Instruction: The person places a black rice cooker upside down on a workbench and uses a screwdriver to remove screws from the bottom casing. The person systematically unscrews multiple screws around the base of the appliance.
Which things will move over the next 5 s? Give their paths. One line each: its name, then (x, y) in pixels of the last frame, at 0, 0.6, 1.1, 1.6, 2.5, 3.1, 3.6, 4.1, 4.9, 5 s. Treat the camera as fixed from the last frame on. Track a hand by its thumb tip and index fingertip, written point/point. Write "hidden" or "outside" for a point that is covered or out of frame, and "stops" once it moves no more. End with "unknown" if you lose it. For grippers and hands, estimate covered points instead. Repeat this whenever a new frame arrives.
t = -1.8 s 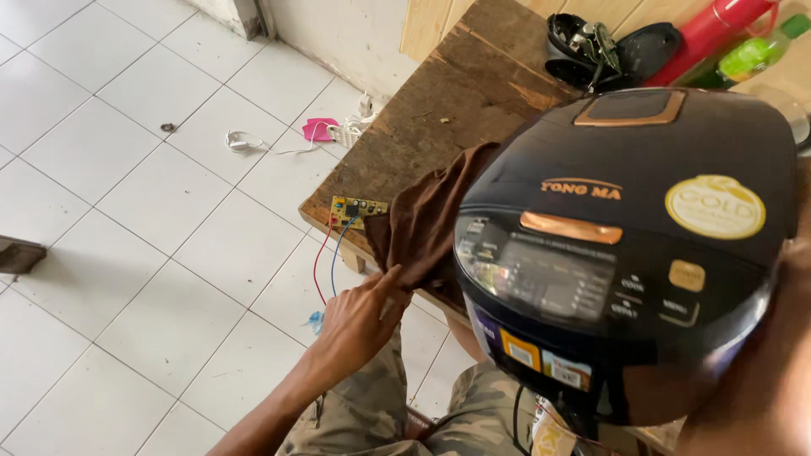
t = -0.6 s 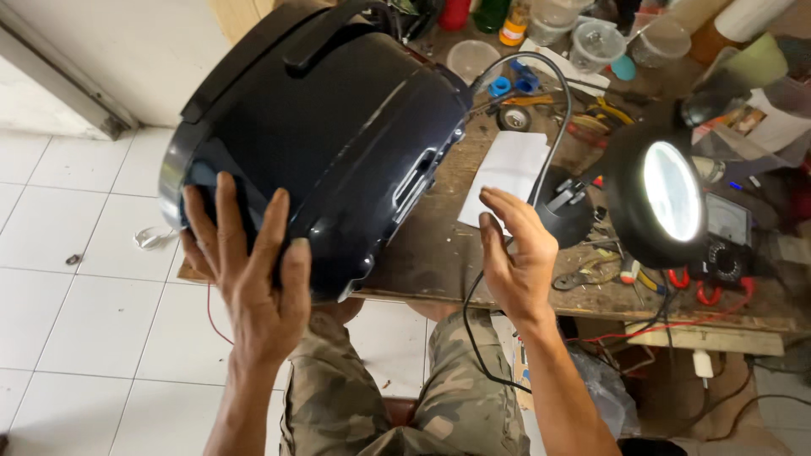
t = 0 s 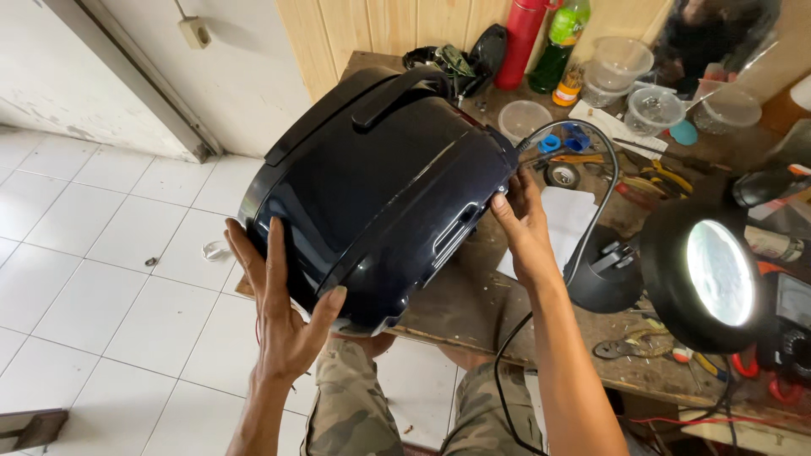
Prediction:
black rice cooker: (378, 200) (361, 185) (377, 197) (372, 197) (367, 197) (361, 192) (367, 187) (362, 201) stops
left hand: (340, 288)/(274, 222) (287, 245)/(237, 186) (385, 260)/(382, 197) (416, 264)/(403, 188) (416, 275)/(400, 197) (415, 271)/(397, 200) (416, 276)/(400, 211) (453, 418)/(454, 378) (433, 406)/(437, 373) (432, 405)/(435, 376)
right hand: (498, 198)/(519, 162) (469, 171)/(481, 151) (480, 225)/(490, 196) (433, 216)/(444, 154) (403, 242)/(409, 187) (456, 196)/(477, 149) (504, 297)/(511, 269) (547, 181)/(555, 164) (577, 187)/(606, 182) (574, 185)/(575, 181)

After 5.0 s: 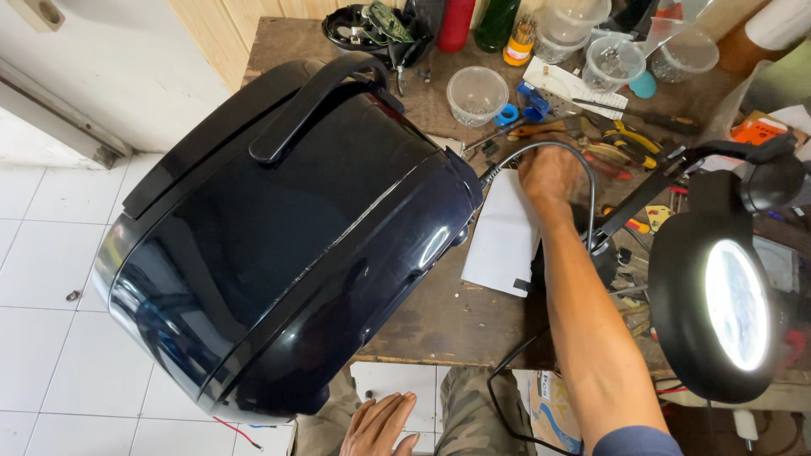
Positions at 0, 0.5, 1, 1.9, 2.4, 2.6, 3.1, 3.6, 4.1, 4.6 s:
long screwdriver with black handle: hidden hidden hidden hidden hidden hidden hidden (700, 340) outside (504, 436)
small silver screw: hidden hidden hidden hidden (475, 259) (445, 386) (422, 422) (393, 399) (412, 373) (422, 343)
left hand: (412, 430)/(411, 399) (417, 432)/(414, 400) (429, 419)/(430, 382) (413, 427)/(416, 391) (418, 402)/(420, 368) (430, 387)/(447, 371) (417, 421)/(422, 413) (388, 403)/(399, 398) (406, 382)/(407, 361) (413, 350)/(418, 346)
right hand: (534, 158)/(534, 154) (510, 170)/(505, 165) (474, 234)/(484, 217) (518, 197)/(526, 185) (478, 273)/(479, 264) (454, 401)/(450, 404) (641, 335)/(664, 313) (698, 347)/(703, 325) outside outside

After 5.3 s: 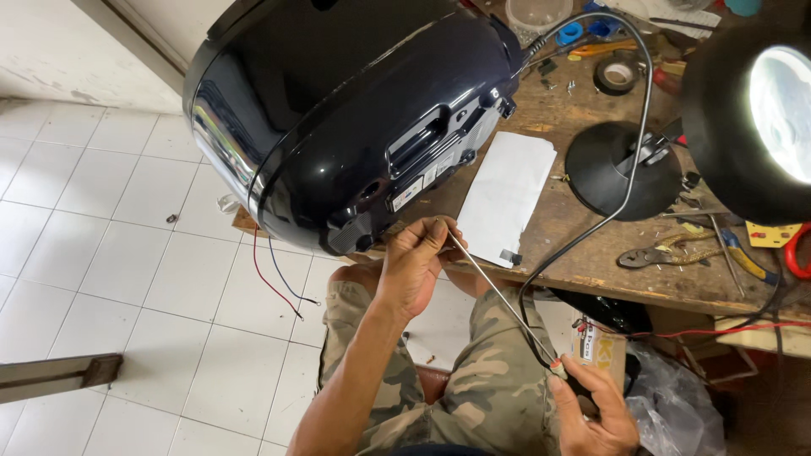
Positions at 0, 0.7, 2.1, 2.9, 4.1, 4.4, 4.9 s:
long screwdriver with black handle: (526, 329) (520, 317) (444, 278) (442, 277) stops
small silver screw: (447, 228) (445, 199) (369, 193) (367, 195) hidden hidden hidden
left hand: (444, 225)/(451, 236) (453, 228)/(464, 220) (390, 224)/(402, 200) (392, 227)/(402, 204) (348, 79)/(318, 6) (339, 80)/(326, 14) (341, 78)/(330, 15)
right hand: (557, 378)/(566, 360) (547, 372)/(565, 353) (466, 317)/(481, 299) (464, 314)/(477, 297) (468, 330)/(511, 306) (505, 329)/(510, 296) (479, 323)/(494, 308)

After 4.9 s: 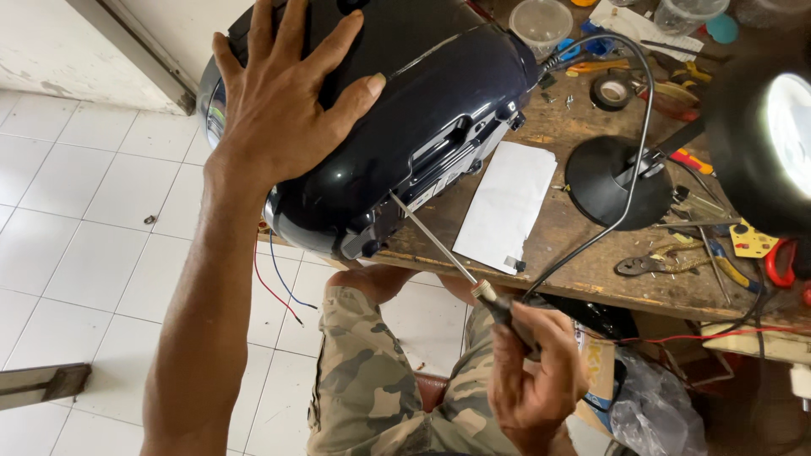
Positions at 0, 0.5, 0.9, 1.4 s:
long screwdriver with black handle: (469, 276) (464, 274) (448, 277) (448, 268)
left hand: (376, 81)/(363, 19) (371, 79)/(357, 17) (366, 86)/outside (371, 94)/outside
right hand: (503, 328)/(518, 313) (507, 321)/(516, 287) (454, 313)/(463, 282) (454, 305)/(462, 275)

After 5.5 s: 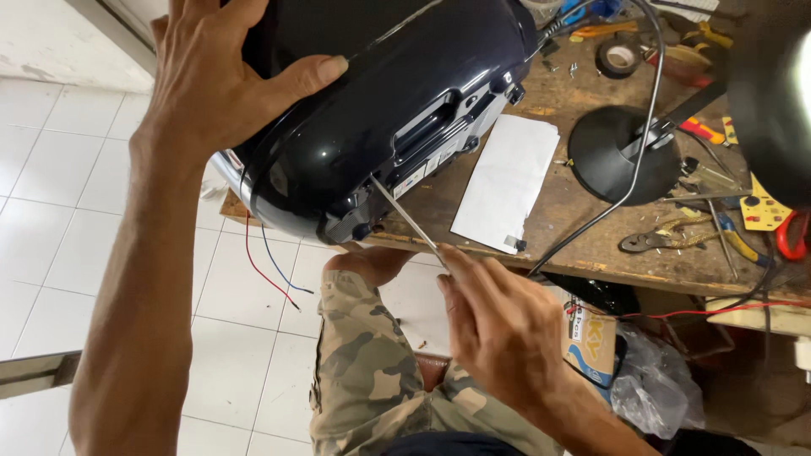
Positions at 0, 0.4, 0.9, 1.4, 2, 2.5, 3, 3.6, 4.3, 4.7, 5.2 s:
long screwdriver with black handle: (433, 248) (428, 250) (490, 277) (623, 290) (611, 288) (616, 285) (623, 260) (614, 267) (611, 256) (605, 203) (588, 171)
small silver screw: (549, 66) (549, 66) (549, 66) (549, 66) hidden hidden (558, 115) (538, 127) (541, 127) (540, 57) (533, 46)
left hand: (336, 62)/(279, 2) (335, 64)/outside (312, 43)/outside (542, 99)/(553, 86) (543, 86)/(554, 74) (529, 96)/(534, 85) (548, 122)/(547, 100) (530, 125)/(522, 106) (532, 121)/(537, 111) (555, 150)/(558, 139) outside
right hand: (440, 281)/(443, 249) (437, 282)/(430, 254) (536, 328)/(527, 297) (638, 349)/(641, 328) (626, 347)/(631, 327) (625, 342)/(631, 322) (643, 321)/(661, 298) (639, 321)/(655, 299) (633, 302)/(652, 288) (633, 264)/(647, 241) (616, 225)/(628, 204)

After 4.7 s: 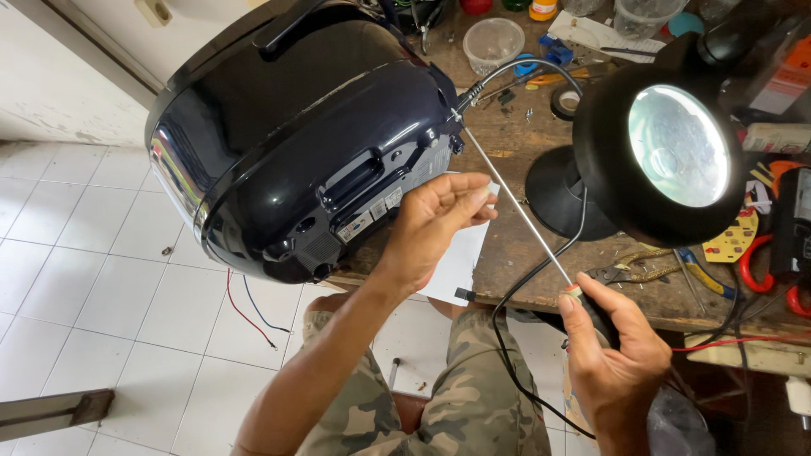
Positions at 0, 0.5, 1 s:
long screwdriver with black handle: (542, 241) (521, 212) (507, 182)
left hand: (484, 195)/(491, 185) (389, 21)/outside (406, 65)/(374, 11)
right hand: (572, 299)/(584, 277) (551, 262)/(561, 242) (527, 214)/(535, 197)

